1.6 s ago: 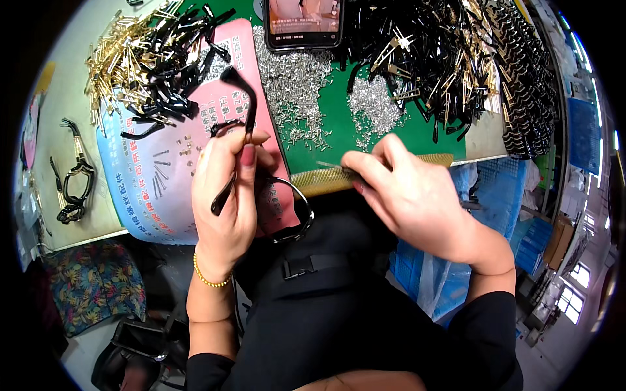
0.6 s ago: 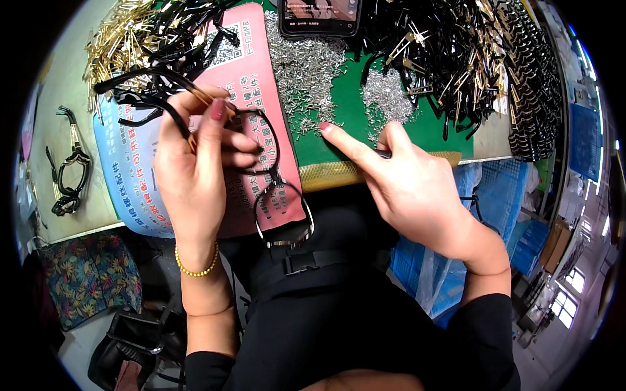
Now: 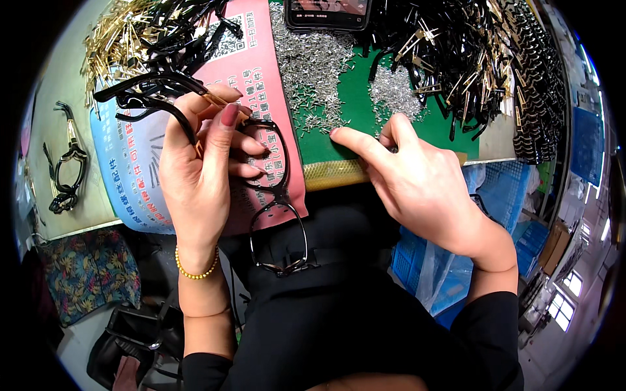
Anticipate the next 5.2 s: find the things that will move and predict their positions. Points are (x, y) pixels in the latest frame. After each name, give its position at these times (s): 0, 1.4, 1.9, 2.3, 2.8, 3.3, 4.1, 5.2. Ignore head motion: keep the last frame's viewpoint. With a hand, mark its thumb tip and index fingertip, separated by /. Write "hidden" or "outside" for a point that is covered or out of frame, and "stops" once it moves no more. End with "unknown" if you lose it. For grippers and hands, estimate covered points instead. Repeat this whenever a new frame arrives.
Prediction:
electric screwdriver: (391, 150) (341, 156) (345, 141) (382, 138) (408, 151) (409, 157) (432, 169) (432, 165)
black eyeglass front frame: (281, 196) (281, 218) (284, 217) (258, 145) (247, 141) (251, 139) (239, 104) (242, 105)
black and gold temple arm: (166, 76) (243, 95) (254, 91) (202, 16) (174, 20) (186, 12) (127, 17) (128, 23)
black and gold temple arm: (176, 111) (233, 120) (241, 116) (190, 48) (106, 196) (247, 299) (232, 265) (232, 253)
left hand: (227, 111)/(230, 97) (253, 132)/(258, 131) (256, 131)/(265, 125) (216, 65)/(220, 36) (129, 187)/(128, 154) (253, 233)/(243, 243) (265, 200)/(249, 195) (253, 193)/(245, 187)
right hand: (385, 168)/(344, 134) (345, 164)/(287, 141) (330, 152)/(297, 121) (389, 149)/(369, 121) (390, 158)/(367, 126) (385, 172)/(343, 132) (334, 186)/(278, 167) (333, 188)/(279, 167)

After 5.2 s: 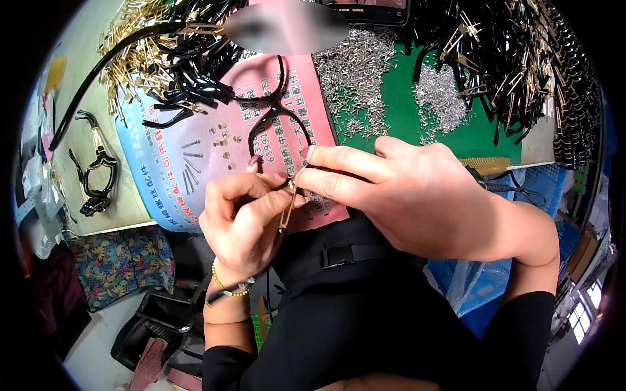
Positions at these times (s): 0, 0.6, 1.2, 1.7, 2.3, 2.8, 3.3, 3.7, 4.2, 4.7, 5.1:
electric screwdriver: (474, 176) (475, 174) (454, 29) (511, 43) (529, 161) (506, 185) (489, 214) hidden hidden hidden hidden
black eyeglass front frame: (275, 106) (273, 106) (103, 187) hidden hidden hidden hidden hidden hidden hidden hidden
black and gold temple arm: (137, 34) (149, 49) hidden hidden hidden hidden hidden hidden hidden hidden hidden
black and gold temple arm: (269, 259) (255, 247) (101, 239) hidden hidden hidden hidden hidden hidden hidden hidden
black temple tip: hidden hidden hidden hidden hidden (492, 179) (475, 218) (371, 91) (408, 89) (364, 86) (359, 88)
gold metal temple piece: hidden hidden hidden hidden hidden (402, 189) (406, 218) (362, 161) (395, 148) (351, 151) (345, 149)
left hand: (291, 197)/(283, 195) (289, 187)/(277, 185) (126, 162)/(116, 164) (112, 109)/(106, 109) (217, 141)/(209, 140) (398, 210)/(410, 168) (402, 221)/(409, 220) (369, 173)/(375, 152) (403, 166)/(405, 145) (358, 161)/(363, 147) (350, 160)/(357, 145)
right hand: (373, 194)/(318, 174) (370, 186)/(353, 161) (447, 37)/(452, 16) (499, 42)/(505, 35) (502, 147)/(510, 138) (461, 178)/(476, 167) (431, 218)/(456, 202) (455, 171)/(441, 140) (458, 167)/(438, 135) (456, 163)/(434, 132) (454, 162)/(432, 130)

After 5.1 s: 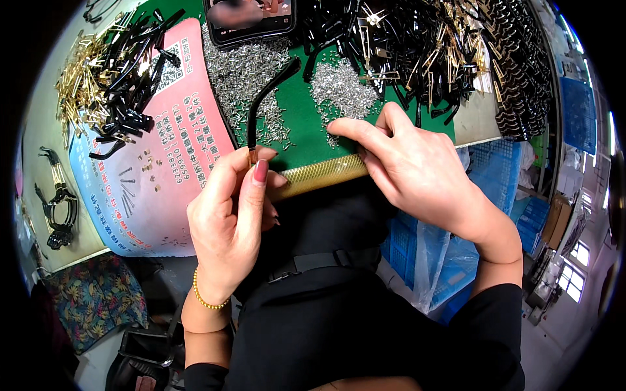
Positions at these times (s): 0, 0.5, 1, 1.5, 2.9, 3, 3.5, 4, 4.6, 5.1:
electric screwdriver: hidden (347, 182) (383, 224) hidden (431, 142) (429, 161) (379, 174) (367, 155) (363, 173) (357, 193)
black temple tip: (259, 98) (276, 98) (307, 114) (87, 159) (78, 135) (96, 154) (284, 270) (212, 233) (197, 204) (207, 185)
black temple tip: hidden hidden hidden hidden hidden (429, 152) (373, 158) (252, 127) (249, 106) (257, 101)
gold metal temple piece: (252, 157) (260, 154) (277, 162) hidden hidden hidden hidden hidden hidden hidden
gold metal temple piece: hidden hidden hidden hidden (117, 111) (138, 121) (309, 199) (257, 175) (254, 166) (257, 158)
left hand: (257, 167)/(266, 152) (265, 166)/(273, 152) (275, 171)/(273, 147) (91, 175)/(91, 163) (116, 132)/(126, 127) (145, 148)/(160, 120) (306, 209)/(314, 191) (257, 185)/(267, 171) (255, 175)/(266, 158) (260, 174)/(266, 149)
right hand: (373, 154)/(341, 125) (330, 181)/(294, 140) (329, 193)/(310, 151) (154, 113)/(148, 92) (393, 144)/(393, 138) (379, 166)/(383, 155) (327, 183)/(329, 170) (378, 163)/(360, 141) (367, 159)/(335, 134) (316, 192)/(280, 146)

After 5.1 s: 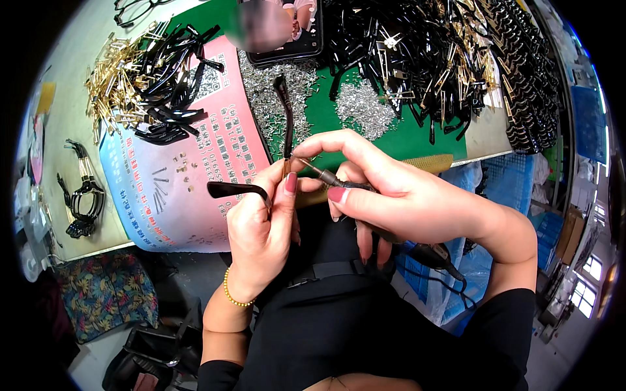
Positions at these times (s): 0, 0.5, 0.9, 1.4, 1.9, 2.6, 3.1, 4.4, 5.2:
electric screwdriver: (377, 200) (375, 196) (404, 233) (429, 12) (483, 49) hidden hidden (323, 173) (317, 167)
black eyeglass front frame: hidden hidden hidden hidden hidden (249, 192) (246, 190) (258, 235) (264, 232)
black temple tip: (240, 189) (260, 189) (309, 218) (171, 231) (153, 235) (233, 234) (122, 228) (190, 149) (215, 132)
black temple tip: (289, 115) (298, 116) (319, 135) (132, 154) (128, 152) (252, 115) (101, 177) (201, 125) (219, 109)
gold metal temple piece: hidden hidden hidden hidden hidden hidden (162, 210) (208, 188) hidden
gold metal temple piece: (287, 167) (292, 166) (300, 175) hidden hidden (245, 154) (162, 168) (237, 153) (244, 146)
left hand: (289, 181)/(295, 159) (295, 181)/(299, 159) (289, 197)/(295, 158) (178, 178)/(178, 151) (175, 173)/(176, 147) (243, 163)/(249, 151) (171, 168)/(174, 147) (233, 161)/(242, 147) (239, 158)/(244, 150)
right hand: (341, 197)/(309, 157) (346, 192)/(316, 159) (349, 203)/(331, 172) (414, 10)/(430, 23) (460, 41)/(468, 46) (374, 183)/(341, 155) (370, 175)/(333, 144) (333, 191)/(277, 172) (318, 183)/(263, 162)

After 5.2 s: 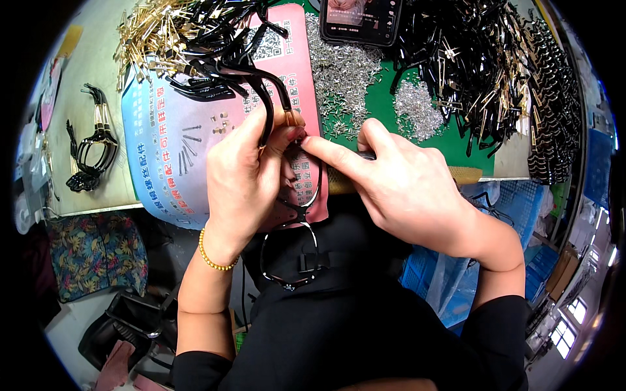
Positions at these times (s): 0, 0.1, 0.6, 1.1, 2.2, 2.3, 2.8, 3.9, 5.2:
electric screwdriver: (367, 155) (366, 157) (364, 144) (415, 159) (409, 155) (409, 155) hidden (452, 186) hidden
black eyeglass front frame: (301, 213) (301, 214) (299, 215) (280, 137) (280, 137) (280, 137) (289, 106) (295, 104) (93, 173)
black temple tip: (264, 98) (264, 97) (271, 102) (212, 2) (121, 178) (121, 178) hidden hidden hidden
black temple tip: (269, 77) (269, 77) (277, 80) (229, 8) (229, 8) (229, 8) (192, 7) hidden hidden
gold metal temple piece: hidden hidden hidden hidden (190, 166) (195, 169) (285, 213) (272, 196) hidden
gold metal temple piece: (291, 119) (290, 119) (295, 121) (277, 49) (277, 49) (277, 49) (263, 25) (260, 26) hidden
left hand: (285, 131)/(292, 124) (285, 132)/(293, 124) (288, 134)/(297, 121) (210, 51)/(210, 27) (198, 164)/(197, 154) (201, 165)/(202, 156) (298, 201)/(286, 202) (273, 191)/(278, 184) (131, 137)/(119, 135)
right hand: (363, 172)/(313, 140) (364, 173)/(313, 141) (340, 161)/(325, 122) (399, 170)/(378, 142) (402, 171)/(362, 133) (402, 171)/(361, 133) (385, 182)/(341, 142) (360, 198)/(312, 171) (380, 170)/(364, 164)

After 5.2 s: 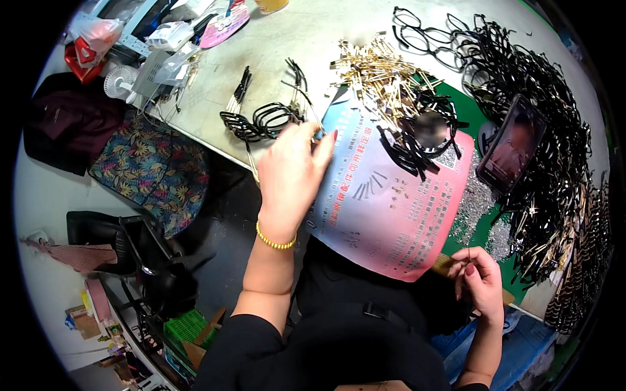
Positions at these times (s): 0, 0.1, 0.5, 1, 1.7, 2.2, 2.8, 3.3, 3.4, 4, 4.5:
electric screwdriver: hidden hidden hidden hidden (510, 291) (547, 230) (565, 253) (509, 290) (511, 289) stops
stack of assembled eyeglasses: (264, 117) (270, 113) (244, 74) hidden hidden hidden hidden hidden hidden hidden hidden
bunch of black temple tips: (421, 132) (421, 132) (421, 132) (421, 132) (421, 132) (421, 132) (434, 130) (439, 129) (436, 141) (409, 156) (409, 156)
bunch of gold metal temple pieces: (374, 76) (374, 76) (374, 76) (374, 76) (374, 76) (374, 76) (374, 76) (374, 76) (374, 76) (377, 61) (385, 73)
left hand: (329, 140)/(317, 129) (314, 141)/(291, 108) (255, 86)/(246, 85) unknown
right hand: (464, 264)/(455, 257) (466, 266)/(456, 258) (466, 267)/(454, 259) (494, 288)/(486, 274) (502, 285)/(497, 277) (542, 223)/(548, 232) (559, 237)/(561, 251) (501, 281)/(505, 281) (504, 280)/(506, 282) (507, 276)/(506, 281) (508, 268)/(506, 275)

